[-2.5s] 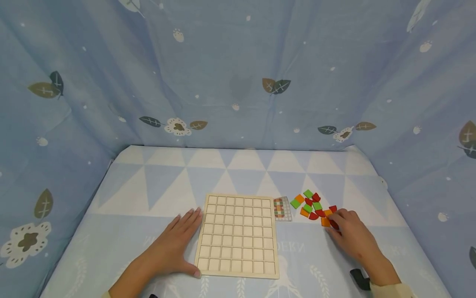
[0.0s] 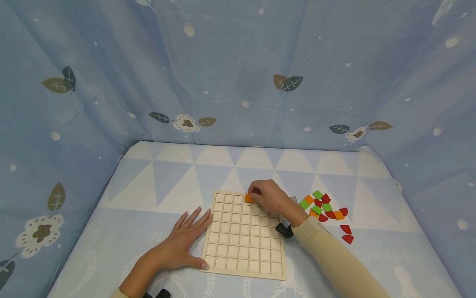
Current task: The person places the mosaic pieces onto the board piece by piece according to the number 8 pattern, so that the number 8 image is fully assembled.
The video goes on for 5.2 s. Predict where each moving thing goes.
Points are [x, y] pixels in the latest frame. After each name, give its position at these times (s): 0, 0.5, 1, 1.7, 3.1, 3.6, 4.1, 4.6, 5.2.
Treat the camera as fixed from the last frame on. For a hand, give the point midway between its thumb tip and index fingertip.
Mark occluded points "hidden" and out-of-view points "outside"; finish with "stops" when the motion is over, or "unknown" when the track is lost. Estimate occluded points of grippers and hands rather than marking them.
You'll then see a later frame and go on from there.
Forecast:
red quarter-circle tile: [323, 219] [323, 219] [323, 219] hidden [325, 216] [319, 210] [305, 217] [304, 217] [306, 211]
right hand: [247, 196] [244, 197] [247, 197] [305, 199] [322, 220] [315, 212] [306, 212] [302, 221] [308, 214]

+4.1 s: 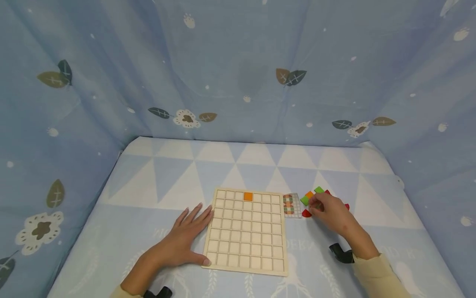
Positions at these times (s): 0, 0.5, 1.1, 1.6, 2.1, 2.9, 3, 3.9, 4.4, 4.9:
red quarter-circle tile: [306, 214] [306, 214] [308, 208] [305, 199] [281, 193] [258, 197] stops
right hand: [307, 209] [303, 218] [309, 211] [307, 203] [278, 193] [255, 195] [255, 196] [254, 198] [258, 198] [298, 193]

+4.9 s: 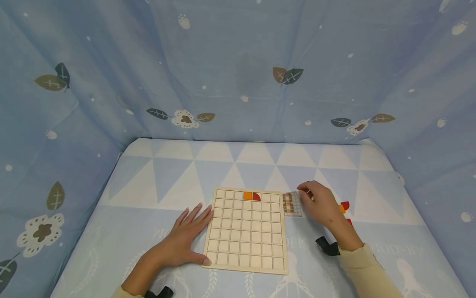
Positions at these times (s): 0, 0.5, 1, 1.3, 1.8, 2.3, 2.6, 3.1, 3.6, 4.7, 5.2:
green square tile: [317, 203] [317, 203] [322, 206] [323, 207] [323, 206] [304, 204] [292, 202] [273, 200] [257, 205] stops
right hand: [297, 191] [311, 205] [314, 208] [314, 209] [320, 209] [327, 213] [320, 209] [275, 200] [257, 203] [272, 203] [303, 195]

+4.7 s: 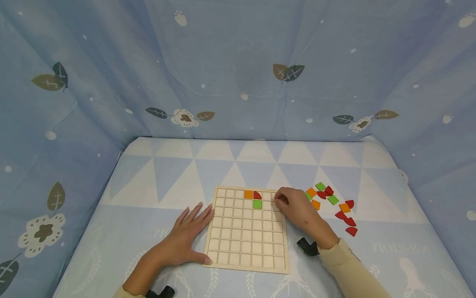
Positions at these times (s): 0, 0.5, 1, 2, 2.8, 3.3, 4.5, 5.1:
red quarter-circle tile: [321, 195] [321, 194] [321, 193] [327, 197] [333, 201] [331, 201] [262, 211] [256, 214]
right hand: [273, 202] [304, 194] [316, 198] [326, 200] [334, 206] [325, 203] [262, 209] [256, 212]

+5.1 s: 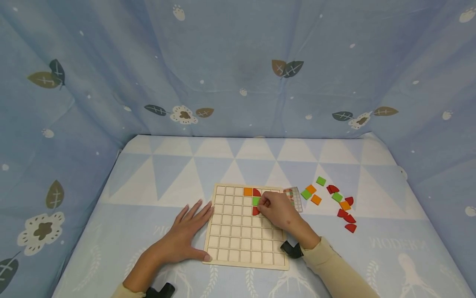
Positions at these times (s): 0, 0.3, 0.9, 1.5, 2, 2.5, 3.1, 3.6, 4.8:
orange square tile: [316, 199] [316, 199] [316, 199] [316, 199] [316, 199] [309, 195] [267, 201] [247, 208] [247, 210]
right hand: [256, 209] [256, 210] [259, 209] [315, 197] [317, 203] [312, 198] [268, 200] [246, 207] [253, 208]

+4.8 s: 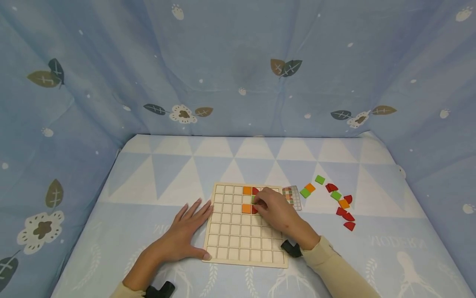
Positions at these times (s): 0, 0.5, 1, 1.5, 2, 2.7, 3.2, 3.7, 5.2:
red quarter-circle tile: [331, 188] [331, 188] [331, 188] [331, 188] [331, 188] [331, 188] [331, 185] [331, 187] [241, 188]
right hand: [252, 206] [247, 210] [250, 210] [277, 195] [304, 188] [325, 187] [328, 187] [331, 192] [237, 186]

